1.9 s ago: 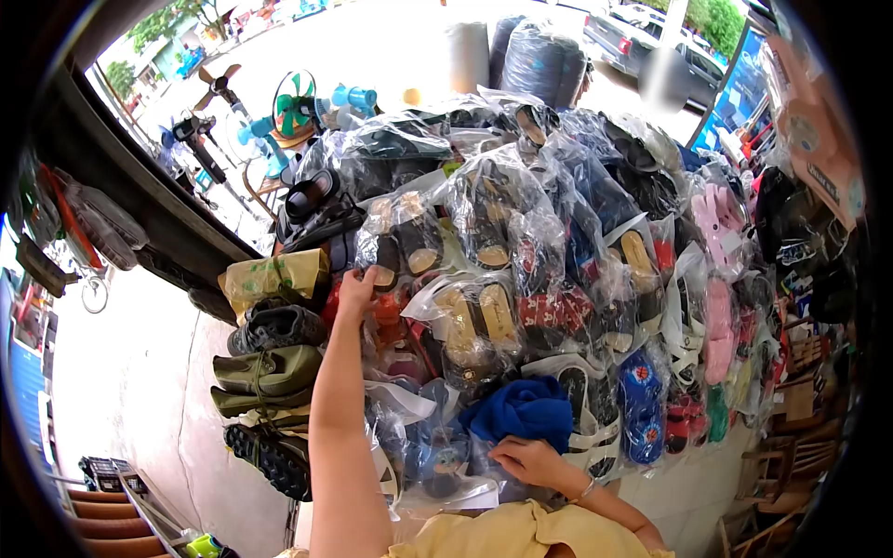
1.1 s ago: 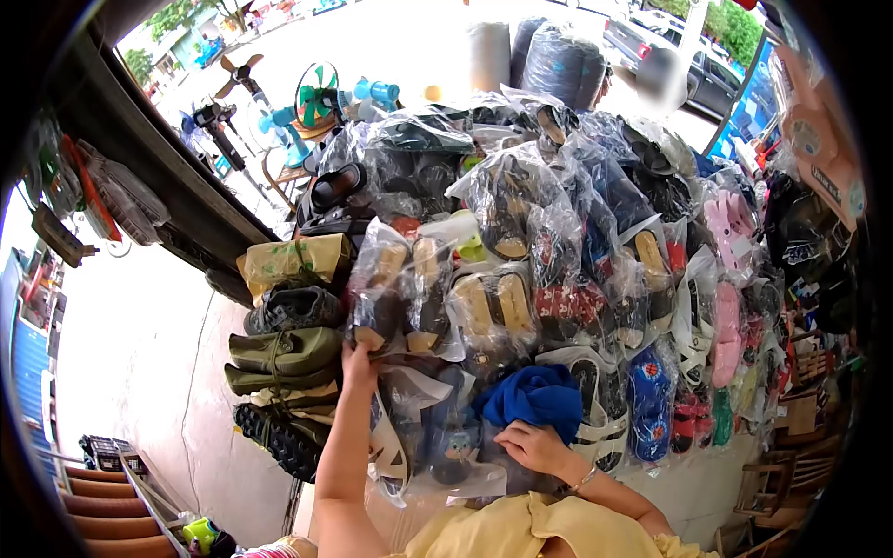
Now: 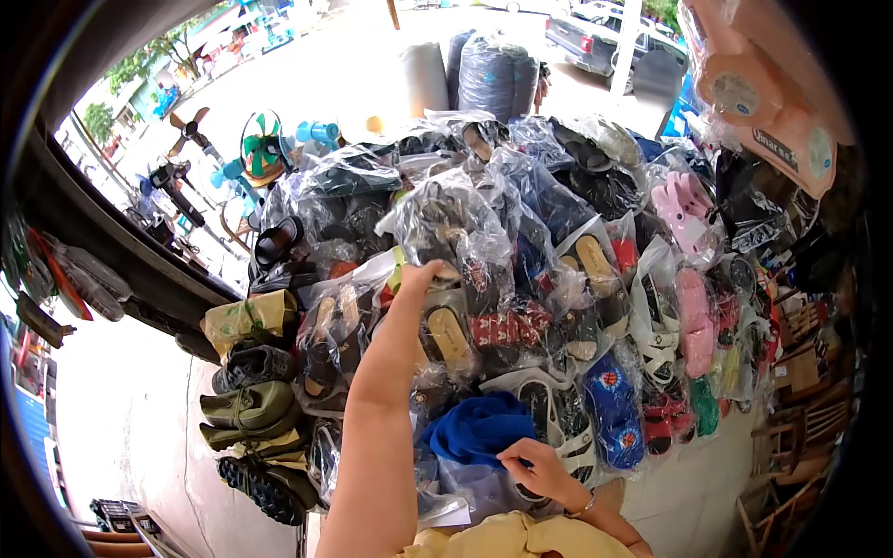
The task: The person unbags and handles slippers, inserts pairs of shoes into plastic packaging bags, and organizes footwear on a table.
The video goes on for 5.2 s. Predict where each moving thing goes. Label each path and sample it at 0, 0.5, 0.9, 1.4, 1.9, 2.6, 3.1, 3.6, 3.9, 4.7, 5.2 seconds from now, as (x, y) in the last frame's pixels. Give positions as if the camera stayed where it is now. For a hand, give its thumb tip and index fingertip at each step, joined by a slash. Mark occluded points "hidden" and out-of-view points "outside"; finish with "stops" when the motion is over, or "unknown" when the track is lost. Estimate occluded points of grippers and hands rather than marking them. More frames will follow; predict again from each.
bagged dark patterned sandals: (440, 226) (463, 194) (449, 214) stops
lime green slipper: (398, 268) (398, 268) (402, 266) (401, 262) (299, 215) (524, 370) (574, 376) (604, 357) stops
lime green slipper: hidden hidden hidden hidden (371, 241) (584, 379) (671, 320) (637, 361) (634, 378) (494, 401) (547, 349)
clear plastic slipper bag: hidden hidden hidden (432, 278) (378, 245) (600, 379) (700, 337) (662, 366) (651, 381) (680, 294) (714, 298)
left hand: (440, 257)/(430, 263) (427, 219)/(433, 224) (411, 284)/(404, 285) (416, 294)/(410, 287) (330, 256)/(308, 239) (440, 369)/(441, 362) (515, 369)/(492, 356) (589, 369)/(585, 346) (592, 383)/(568, 376) (457, 440)/(438, 443) (521, 414)/(507, 397)
right hand: (506, 462)/(501, 458) (522, 440)/(519, 435) (524, 435)/(521, 430) (523, 434)/(519, 428) (529, 426)/(526, 419) (630, 396)/(634, 371) (728, 337)/(733, 315) (679, 338)/(677, 319) (681, 342)/(675, 327) (724, 279)/(713, 285) (652, 357)/(646, 322)

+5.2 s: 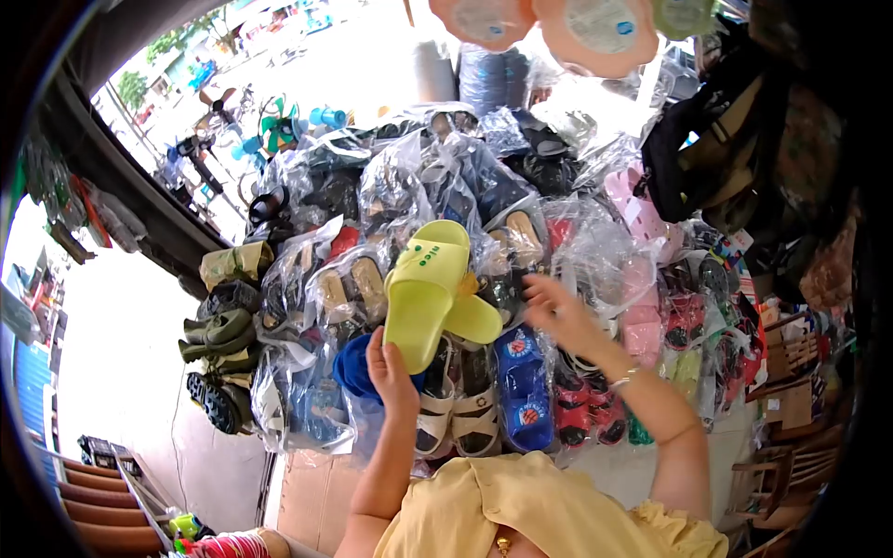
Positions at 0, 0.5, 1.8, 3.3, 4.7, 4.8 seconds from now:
lime green slipper: (472, 315) (436, 297) (514, 258) (501, 322) (458, 360) (490, 347)
lime green slipper: (423, 293) (398, 341) (378, 308) (418, 320) (385, 311) (420, 299)
left hand: (388, 344)/(383, 329) (388, 349)/(367, 336) (391, 331)/(352, 302) (411, 352)/(402, 318) (381, 353)/(406, 326) (422, 359)/(420, 333)
right hand: (528, 317)/(528, 282) (457, 318)/(457, 286) (533, 302)/(543, 274) (484, 341)/(481, 343) (489, 368)/(483, 349) (511, 362)/(505, 336)

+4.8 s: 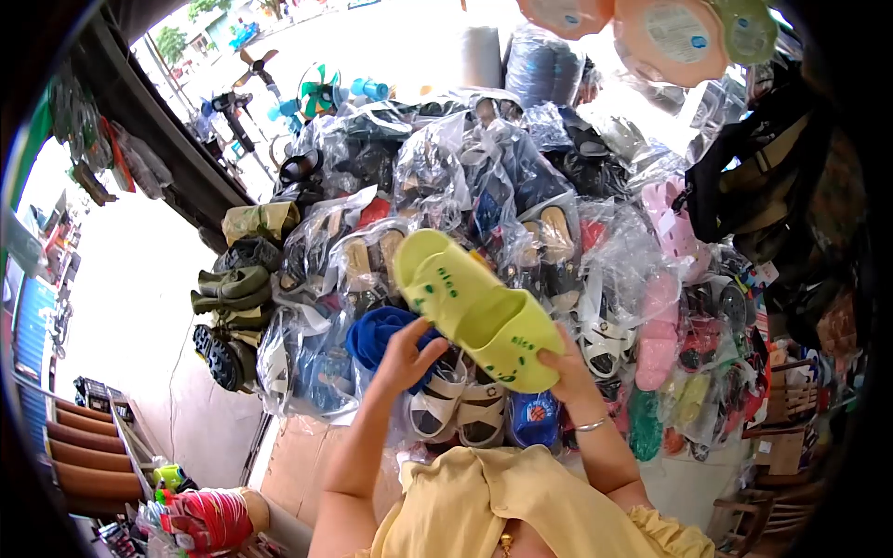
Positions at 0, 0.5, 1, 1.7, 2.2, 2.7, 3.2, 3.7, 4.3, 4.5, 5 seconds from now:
lime green slipper: (444, 282) (480, 285) stops
clear plastic slipper bag: (625, 258) (625, 258) (625, 258) (466, 249) (412, 187) (522, 189) stops
bagged white and black sandals: (607, 338) (607, 338) (607, 338) (607, 338) (617, 309) (634, 304) (586, 354) (536, 326) (468, 257) (466, 257) (456, 256)
left hand: (440, 343)/(440, 316) (448, 341)/(437, 305) (481, 347)/(464, 306) (450, 298)/(436, 276) (373, 224)/(368, 212) (489, 258)/(455, 226) (541, 315)/(541, 302) (477, 294)/(460, 273) (399, 285)/(399, 270) (400, 285)/(401, 271) (383, 287)/(389, 274)
right hand: (529, 358)/(525, 330) (529, 345)/(533, 336) (664, 291)/(692, 287) (517, 299)/(519, 276) (631, 283)/(641, 272) (607, 336)/(607, 327) (549, 396)/(546, 391) (639, 330)/(640, 320) (625, 282)/(625, 280) (598, 334)/(601, 330) (618, 315)/(615, 306)

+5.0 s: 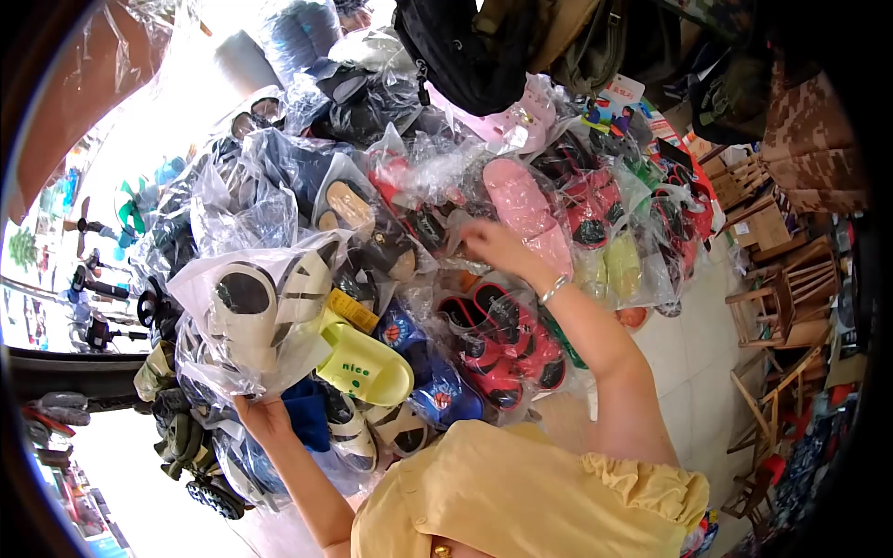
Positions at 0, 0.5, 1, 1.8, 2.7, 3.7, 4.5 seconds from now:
bagged white and black sandals: (265, 310) (264, 323) (263, 323) (253, 350) (282, 329) (280, 344) (259, 346)
bagged red and black sandals: (498, 342) (501, 342) (486, 318) (514, 222) (559, 254) stops
crumpled clear plastic bag: (506, 241) (506, 241) (506, 241) (506, 241) (441, 300) (452, 256) (452, 256)
left hand: (230, 387)/(232, 367) (233, 394)/(232, 373) (231, 387)/(230, 365) (226, 407)/(225, 387) (232, 396)/(233, 374) (225, 412)/(224, 391) (215, 413)/(213, 390)
right hand: (467, 244)/(460, 234) (500, 280)/(497, 280) (493, 237)/(488, 232) (537, 211)/(541, 192) (460, 342)/(462, 322) (444, 312)/(449, 311) (491, 307)/(489, 300)

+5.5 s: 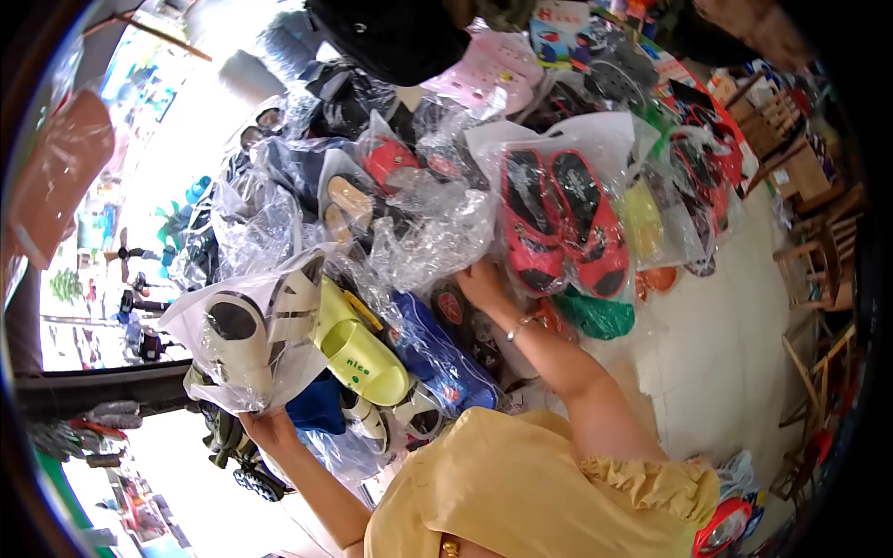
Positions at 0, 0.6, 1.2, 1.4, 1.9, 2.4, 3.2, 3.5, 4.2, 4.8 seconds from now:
bagged white and black sandals: (251, 332) (252, 331) (253, 329) (258, 335) (255, 346) (229, 371) (229, 368) (231, 375) (244, 380) (238, 384)
crumpled clear plastic bag: (435, 234) (435, 234) (435, 234) (435, 234) (413, 206) (452, 247) stops
bagged black slides with tan insoles: (352, 212) (352, 212) (352, 212) (352, 212) (340, 217) (293, 266) (344, 178) (359, 151) (292, 186) (292, 186)
black and tan sandals in frosted bag: hidden hidden hidden hidden hidden hidden hidden (376, 253) (372, 244) (309, 261)
right hand: (450, 263)/(457, 247) (419, 273)/(417, 253) (405, 277)/(406, 246) (389, 236)/(399, 203) (359, 269)/(364, 221) (325, 325)/(292, 310) (391, 203)/(399, 168) (410, 141)/(420, 118) (365, 257)/(362, 251) (303, 244)/(301, 239)

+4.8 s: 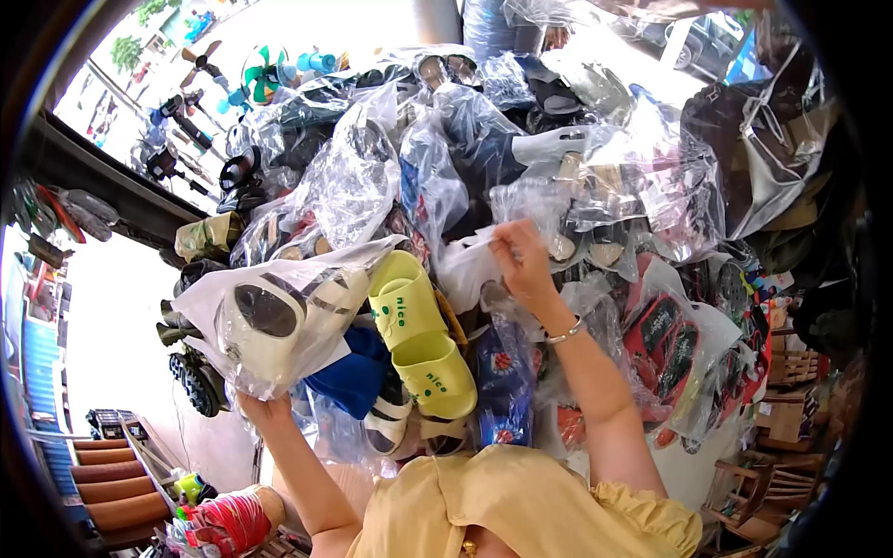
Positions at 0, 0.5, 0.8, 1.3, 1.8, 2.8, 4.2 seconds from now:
bagged white and black sandals: (283, 310) (289, 313) (432, 262) (521, 268) (533, 248) stops
black and tan sandals in frosted bag: (488, 265) (549, 160) (673, 298) (649, 362) (511, 341) (464, 400) (474, 356)
left hand: (237, 369)/(241, 345) (238, 372)/(242, 345) (317, 303)/(327, 277) (478, 248)/(462, 215) (420, 319)/(403, 281) (410, 356)/(399, 324) (442, 438)/(451, 413)
right hand: (493, 244)/(496, 238) (668, 120)/(663, 89) (780, 272)/(780, 223) (742, 332)/(754, 295) (571, 246)/(575, 223) (510, 386)/(517, 371) (493, 412)/(479, 389)

